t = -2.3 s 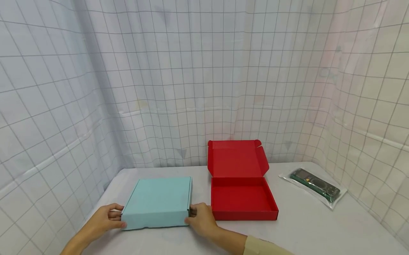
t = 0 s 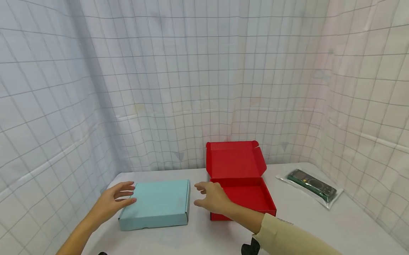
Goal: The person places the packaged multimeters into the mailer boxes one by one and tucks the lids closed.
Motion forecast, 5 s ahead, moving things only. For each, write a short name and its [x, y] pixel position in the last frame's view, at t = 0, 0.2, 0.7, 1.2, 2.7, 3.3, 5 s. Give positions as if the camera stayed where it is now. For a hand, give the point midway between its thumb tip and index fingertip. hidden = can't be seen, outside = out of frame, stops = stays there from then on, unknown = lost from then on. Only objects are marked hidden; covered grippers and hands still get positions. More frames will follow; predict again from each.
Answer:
left hand: [129, 190] [135, 186] [148, 181] [165, 180] [201, 197] [206, 205] [207, 206]
right hand: [187, 194] [191, 191] [206, 183] [223, 178] [270, 166] [287, 169] [309, 186]

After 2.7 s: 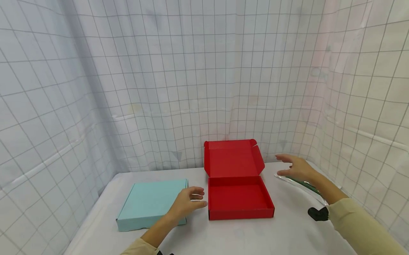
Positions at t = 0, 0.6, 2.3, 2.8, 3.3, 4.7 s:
multimeter in clear plastic bag: [307, 186] [307, 186] [307, 183] [307, 184] [306, 181] [288, 165]
left hand: [199, 197] [205, 205] stops
right hand: [268, 165] [285, 167] [307, 184] [305, 184] [304, 182] [289, 167]

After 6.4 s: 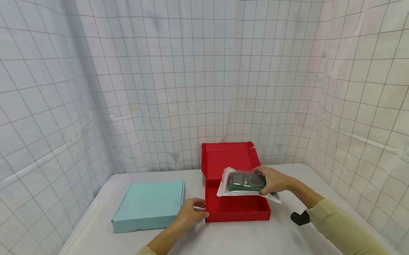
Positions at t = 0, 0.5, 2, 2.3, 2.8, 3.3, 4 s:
multimeter in clear plastic bag: [248, 183] [243, 191] [233, 199] stops
left hand: [202, 207] [202, 207] [202, 207] [202, 207] [201, 203] [197, 189] [186, 165]
right hand: [248, 183] [242, 190] [231, 198] [232, 200] [233, 195] [236, 183] [246, 163]

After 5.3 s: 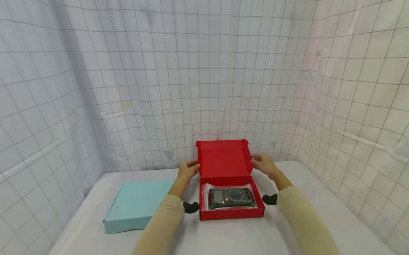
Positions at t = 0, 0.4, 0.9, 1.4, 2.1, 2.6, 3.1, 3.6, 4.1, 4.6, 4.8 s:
red mailer box: [227, 181] [227, 181] [227, 180] [227, 178] [227, 177] [229, 178] [230, 181] [230, 185] [230, 185] [231, 188] [231, 189]
left hand: [192, 162] [196, 162] [193, 162] [195, 164] [197, 168] [197, 171] [198, 176] [197, 179] [197, 178] stops
right hand: [244, 158] [240, 158] [240, 158] [241, 162] [242, 164] [242, 167] [243, 170] [244, 175] [245, 176] [249, 172] [249, 173]

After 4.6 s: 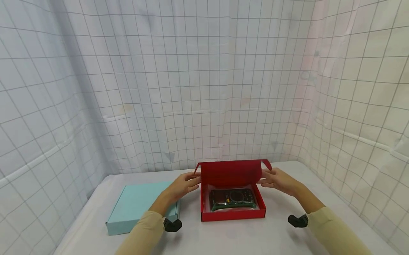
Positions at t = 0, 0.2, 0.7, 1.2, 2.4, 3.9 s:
red mailer box: [232, 188] [232, 190] [232, 193] [233, 196] [233, 198] [233, 200]
left hand: [195, 176] [196, 177] [195, 179] [196, 181] [196, 189] [199, 195]
right hand: [251, 173] [250, 173] [252, 174] [253, 179] [254, 189] [252, 192]

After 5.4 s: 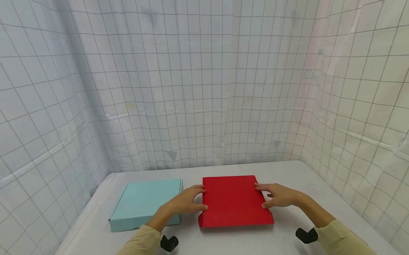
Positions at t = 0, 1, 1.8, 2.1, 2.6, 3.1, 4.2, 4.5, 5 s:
left hand: [200, 198] [197, 215] [197, 218] [197, 218] [197, 218] [198, 214] [205, 212] stops
right hand: [250, 196] [235, 205] [235, 205] [235, 205] [235, 204] [243, 197] [261, 210] [261, 214] [260, 217]

